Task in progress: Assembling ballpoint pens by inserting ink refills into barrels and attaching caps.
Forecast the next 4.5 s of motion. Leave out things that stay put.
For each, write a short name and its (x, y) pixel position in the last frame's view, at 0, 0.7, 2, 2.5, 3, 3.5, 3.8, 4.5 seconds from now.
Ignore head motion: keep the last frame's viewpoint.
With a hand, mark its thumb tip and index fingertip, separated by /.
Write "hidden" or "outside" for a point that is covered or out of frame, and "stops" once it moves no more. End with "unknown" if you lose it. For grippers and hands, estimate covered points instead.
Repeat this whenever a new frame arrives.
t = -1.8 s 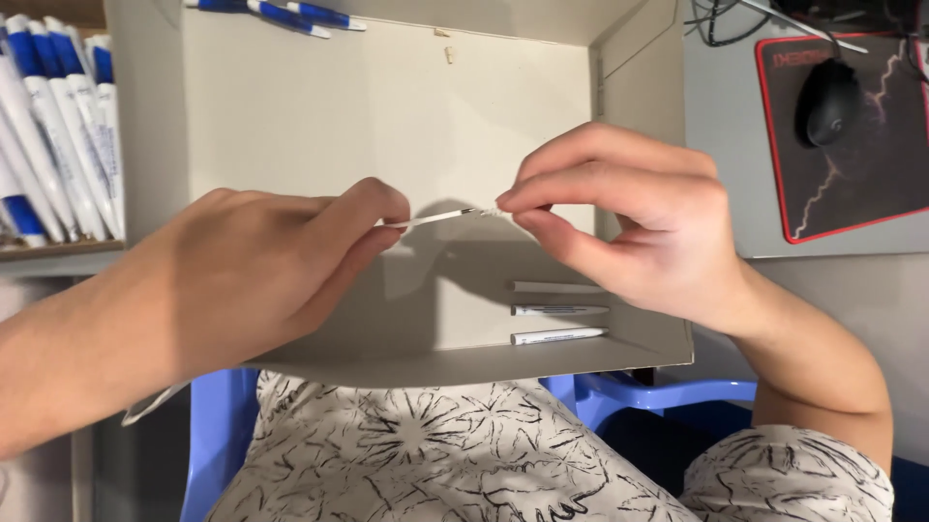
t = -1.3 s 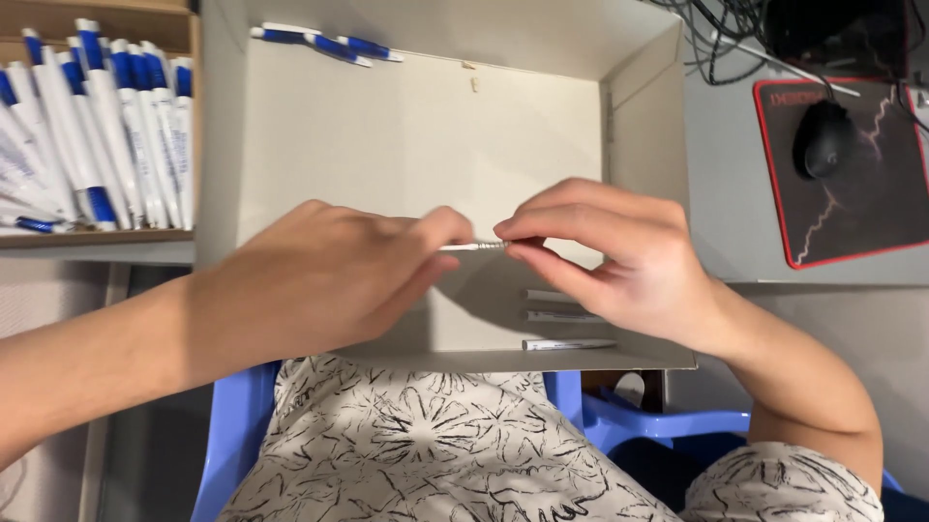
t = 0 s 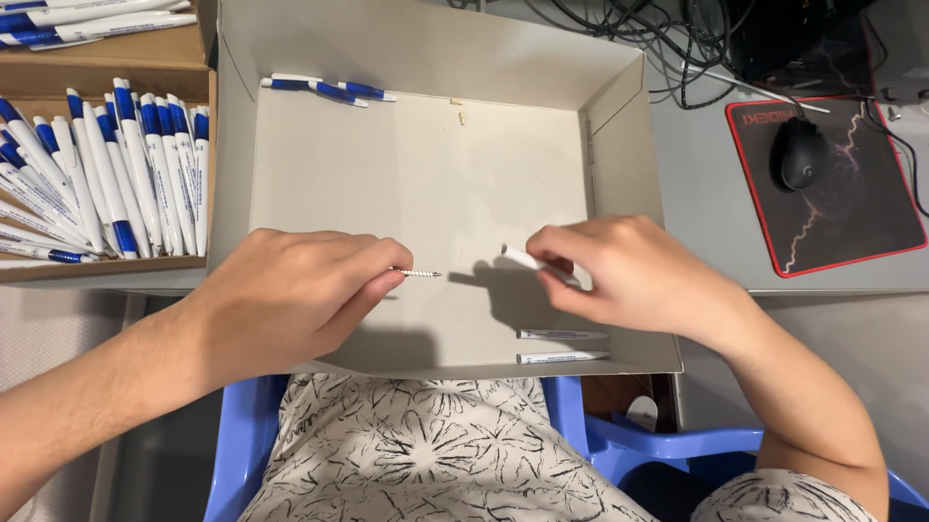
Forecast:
thin white ink refill: (398, 273) (427, 270) hidden hidden hidden hidden hidden hidden
small metal spring: (418, 273) (440, 272) hidden hidden hidden hidden hidden hidden
white pen barrel: (537, 264) (513, 283) (514, 245) (522, 228) (511, 247) (518, 241) stops
small beige click plunger: (462, 119) (462, 119) (462, 119) (462, 119) (477, 147) (497, 181) (513, 209) (520, 217)
left hand: (386, 273)/(379, 289) (396, 278)/(395, 295) (402, 226)/(428, 187) (426, 115)/(436, 114) (448, 107)/(449, 123) (491, 145)/(502, 151) (508, 203)/(510, 207) (516, 214)/(518, 219)
right hand: (546, 277)/(542, 268) (523, 290)/(508, 271) (522, 258)/(515, 242) (524, 242)/(529, 240) (517, 257)/(516, 247) (522, 250)/(530, 248) (520, 249)/(530, 255) (520, 252)/(528, 257)

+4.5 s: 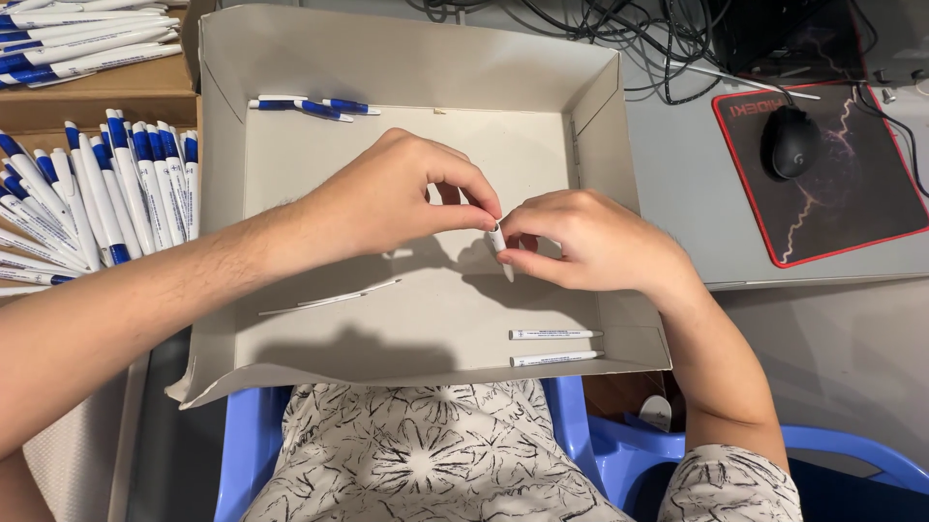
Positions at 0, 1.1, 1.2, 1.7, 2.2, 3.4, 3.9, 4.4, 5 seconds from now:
white pen barrel: (502, 252) (499, 256) (497, 259) (500, 263) (504, 258) (508, 265) (504, 272) (503, 265) (483, 265)
small beige click plunger: (496, 223) (492, 240) (489, 243) (484, 239) (488, 238) hidden hidden hidden hidden
blue and white pen cap: (322, 110) (322, 110) (322, 110) (322, 110) (321, 122) (446, 295) (449, 295) (443, 294) (427, 294)
left hand: (493, 221)/(496, 225) (344, 104)/(338, 102) (305, 92)/(302, 87) (301, 107)/(291, 110) (302, 124)/(283, 108) (417, 273)/(424, 258) (424, 280)/(430, 262) (424, 287)/(437, 264) (438, 290)/(454, 282)
right hand: (502, 258)/(512, 262) (503, 266)/(512, 258) (502, 270)/(509, 262) (502, 272)/(511, 268) (508, 267)/(518, 262) (513, 270)/(499, 268) (509, 277)/(496, 275) (510, 271)/(489, 264) (501, 267)/(496, 259)

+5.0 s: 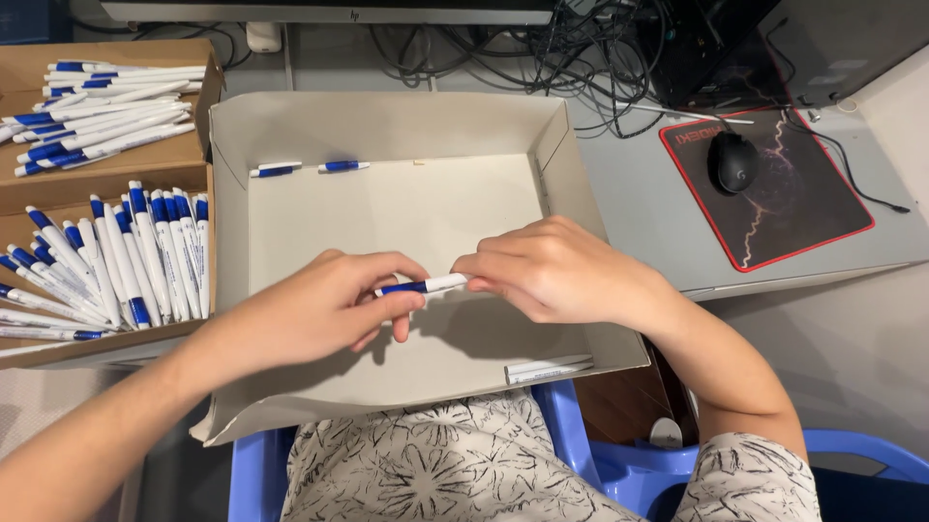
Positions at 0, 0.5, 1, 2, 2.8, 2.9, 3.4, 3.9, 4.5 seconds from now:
white pen barrel: (459, 280) (455, 276) (445, 273) (469, 262) (469, 272) (468, 273) (471, 275) (462, 283) (475, 282)
left hand: (421, 304)/(437, 299) (412, 292)/(424, 294) (424, 296)/(422, 279) (416, 272)/(415, 280) (416, 283)/(416, 287) (411, 276)/(413, 287) (411, 273)/(405, 298) (422, 303)/(420, 301) (416, 292)/(412, 314)
right hand: (473, 279)/(469, 273) (462, 267)/(455, 282) (457, 265)/(438, 267) (507, 244)/(510, 283) (504, 256)/(516, 287) (503, 255)/(518, 290) (505, 271)/(487, 271) (502, 267)/(516, 296) (500, 292)/(484, 276)

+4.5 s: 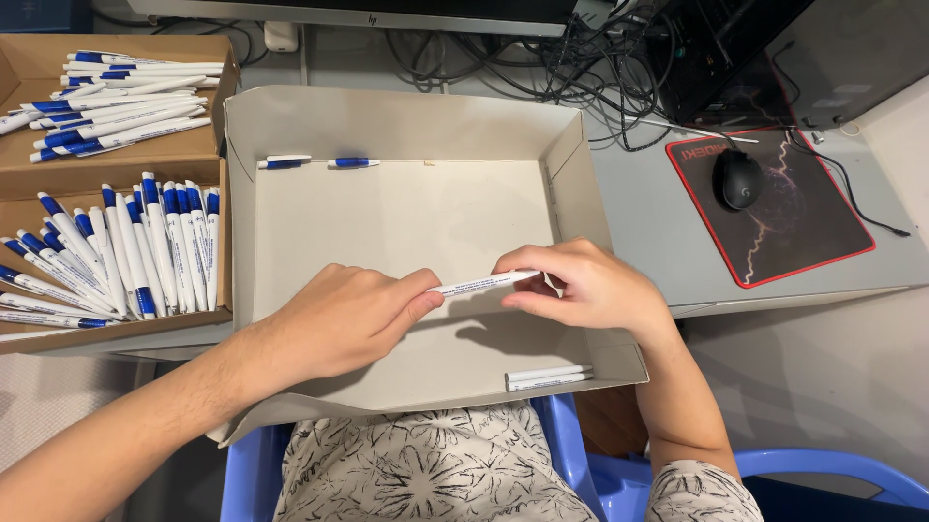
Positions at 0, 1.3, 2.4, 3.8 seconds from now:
white pen barrel: (483, 284) (486, 299) (479, 301) (216, 76)
left hand: (426, 292)/(420, 314) (435, 302)/(417, 326) (429, 304)/(427, 312) (176, 89)/(155, 76)
right hand: (508, 295)/(493, 279) (501, 303)/(489, 301) (502, 298)/(504, 310) (506, 315)/(499, 301)

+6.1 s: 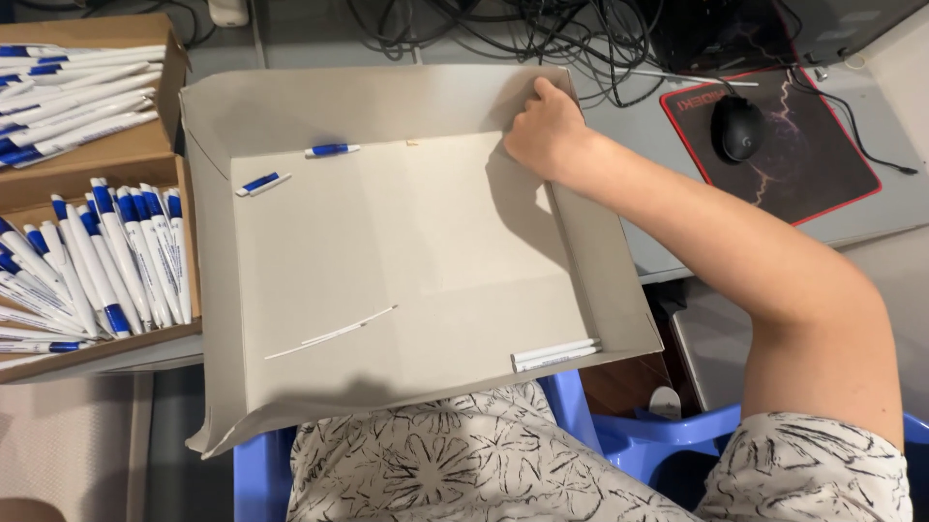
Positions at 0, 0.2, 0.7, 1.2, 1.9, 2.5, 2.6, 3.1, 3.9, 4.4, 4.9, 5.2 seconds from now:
thin white ink refill: (315, 342) (322, 338) (339, 327) (357, 247) (391, 246) (395, 248) (395, 251) (406, 258) (373, 239) (383, 241) (389, 249) (399, 257)
small metal spring: hidden hidden hidden (452, 226) (427, 239) (420, 246) (417, 250) (417, 260) (400, 241) (396, 241) (402, 249) hidden
white pen barrel: (555, 349) (555, 349) (555, 349) (555, 349) (555, 349) (555, 349) (555, 349) (555, 349) (549, 352) (473, 287) (448, 258) (442, 263)
right hand: (551, 152)/(549, 158) (543, 146)/(548, 158) (495, 157)/(504, 154) (465, 215)/(448, 224) (449, 235)/(434, 236) (445, 241)/(430, 245) (443, 245)/(429, 247) (450, 305)/(463, 284) (547, 358)/(545, 347) (488, 295)/(491, 295) (461, 264)/(462, 265) (457, 270)/(459, 269)

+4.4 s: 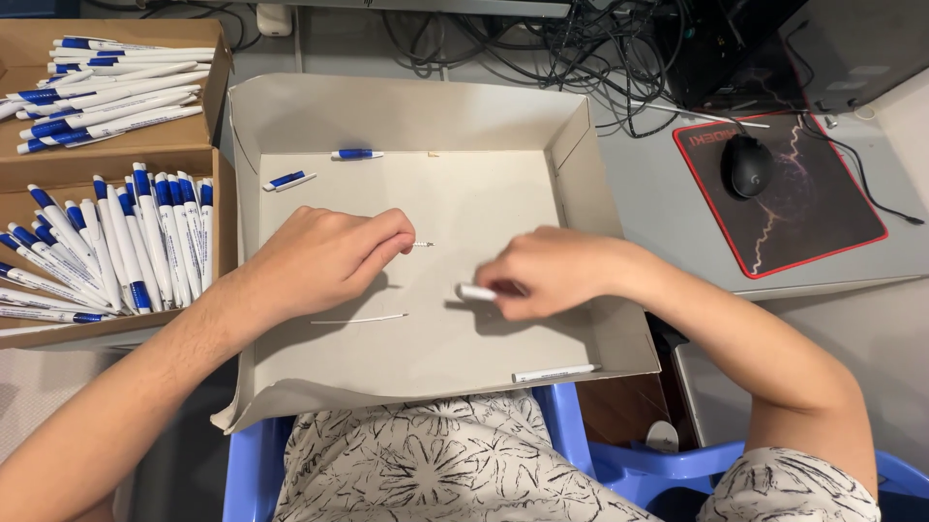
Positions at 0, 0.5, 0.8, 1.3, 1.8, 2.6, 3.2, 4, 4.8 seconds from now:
thin white ink refill: (406, 245) (411, 253) (421, 262) (419, 260) (412, 260) (426, 252) (439, 242) hidden hidden
white pen barrel: (491, 294) (470, 264) (464, 269) (463, 270) (462, 269) (469, 274) (471, 273) stops
left hand: (399, 237)/(392, 251) (399, 258)/(393, 260) (404, 263)/(398, 265) (402, 265)/(405, 264) (409, 266)/(437, 252) (422, 264)/(446, 201) (444, 264)/(447, 229) (412, 155)/(419, 161) (394, 162)/(412, 172)
right hand: (503, 304)/(506, 305) (480, 272)/(481, 274) (476, 277)/(478, 277) (475, 276)/(475, 278) (476, 277)/(474, 278) (477, 287)/(483, 279) (477, 286)/(486, 279) (483, 290)/(496, 286) (482, 289)/(500, 281)

